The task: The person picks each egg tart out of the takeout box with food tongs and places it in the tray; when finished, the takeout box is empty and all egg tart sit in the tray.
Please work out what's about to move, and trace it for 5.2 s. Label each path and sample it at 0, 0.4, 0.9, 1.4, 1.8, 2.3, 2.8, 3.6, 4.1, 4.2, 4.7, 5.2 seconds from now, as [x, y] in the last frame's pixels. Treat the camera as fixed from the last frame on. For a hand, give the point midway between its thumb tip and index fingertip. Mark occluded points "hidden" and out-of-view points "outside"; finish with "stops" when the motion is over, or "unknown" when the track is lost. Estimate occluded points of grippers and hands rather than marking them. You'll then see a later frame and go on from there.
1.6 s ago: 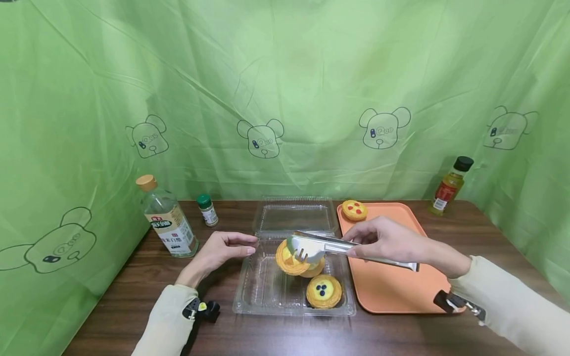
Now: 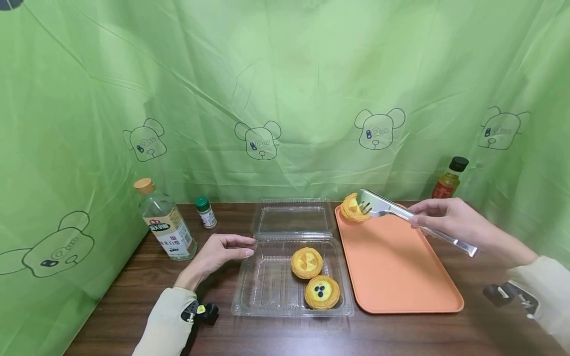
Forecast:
metal food tongs: [414, 220] [426, 219] [435, 222] [436, 228] [436, 227] [441, 226] [436, 223] [395, 238] [370, 253] [367, 253] [362, 258] [355, 259]
egg tart with yellow fruit pieces: [356, 208] [372, 205] [384, 207] [387, 213] stops
right hand: [412, 217] [424, 217] [434, 219] [435, 225] [434, 226] [441, 225] [433, 218] [387, 237] [363, 256] [359, 258] [351, 264] [345, 262]

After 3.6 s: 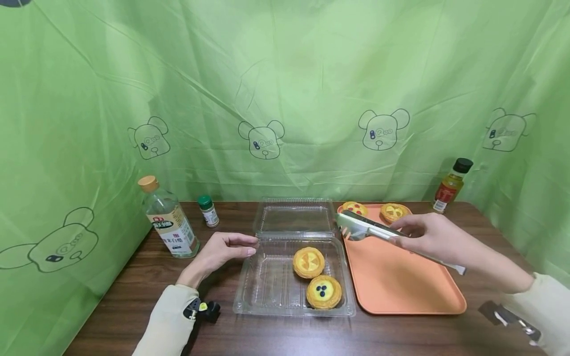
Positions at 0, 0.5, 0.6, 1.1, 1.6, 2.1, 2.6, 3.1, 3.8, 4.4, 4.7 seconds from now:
metal food tongs: [398, 239] [372, 253] [369, 254] [364, 258] [357, 259] [356, 261] [357, 261] [348, 265] [345, 266] [350, 260] [360, 254]
egg tart with yellow fruit pieces: [309, 262] [309, 262] [309, 262] [309, 262] [302, 267] [302, 266] [300, 267] [293, 271] [291, 273] [295, 261] [302, 251]
right hand: [390, 238] [365, 257] [362, 259] [353, 264] [347, 262] [347, 265] [349, 264] [340, 268] [338, 270] [342, 261] [352, 254]

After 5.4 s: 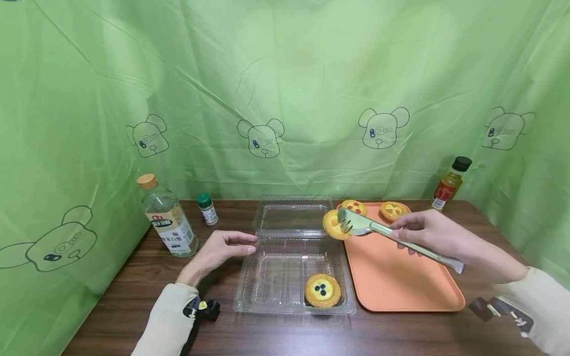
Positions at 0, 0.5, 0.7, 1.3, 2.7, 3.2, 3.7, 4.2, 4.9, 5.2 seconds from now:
metal food tongs: [397, 237] [413, 238] [415, 239] [416, 241] [408, 241] [389, 249] [366, 253] [356, 258] [356, 264] [358, 265]
egg tart with yellow fruit pieces: [338, 224] [357, 223] [360, 225] [364, 229] stops
right hand: [391, 234] [407, 236] [409, 238] [411, 242] [400, 239] [381, 249] [364, 257] [354, 264] [353, 269] [355, 271]

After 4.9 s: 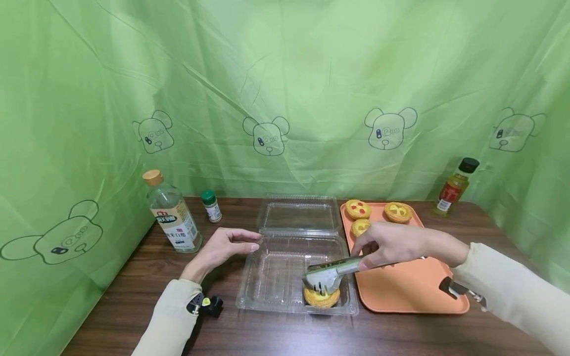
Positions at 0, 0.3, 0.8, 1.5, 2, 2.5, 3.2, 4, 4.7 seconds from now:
metal food tongs: [360, 264] [362, 265] [366, 263] [391, 250] [415, 244] [438, 246] [459, 245] [462, 244] [463, 245]
egg tart with blueberries: [322, 292] [320, 292] [320, 288] [338, 262] [358, 248] [382, 242] [404, 234] [409, 234] [410, 235]
right hand: [357, 269] [359, 271] [362, 269] [387, 251] [412, 242] [437, 241] [457, 241] stops

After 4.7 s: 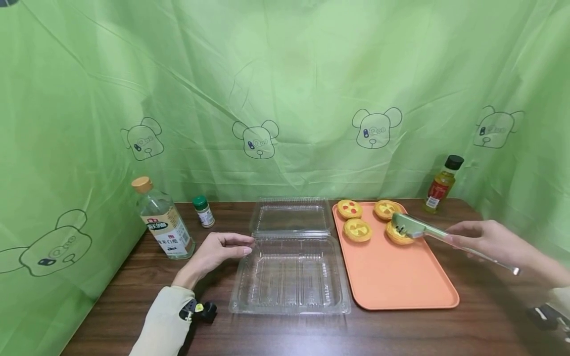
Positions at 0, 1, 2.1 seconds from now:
metal food tongs: [452, 240] [468, 232] [476, 241]
right hand: [449, 236] [472, 232] [486, 245]

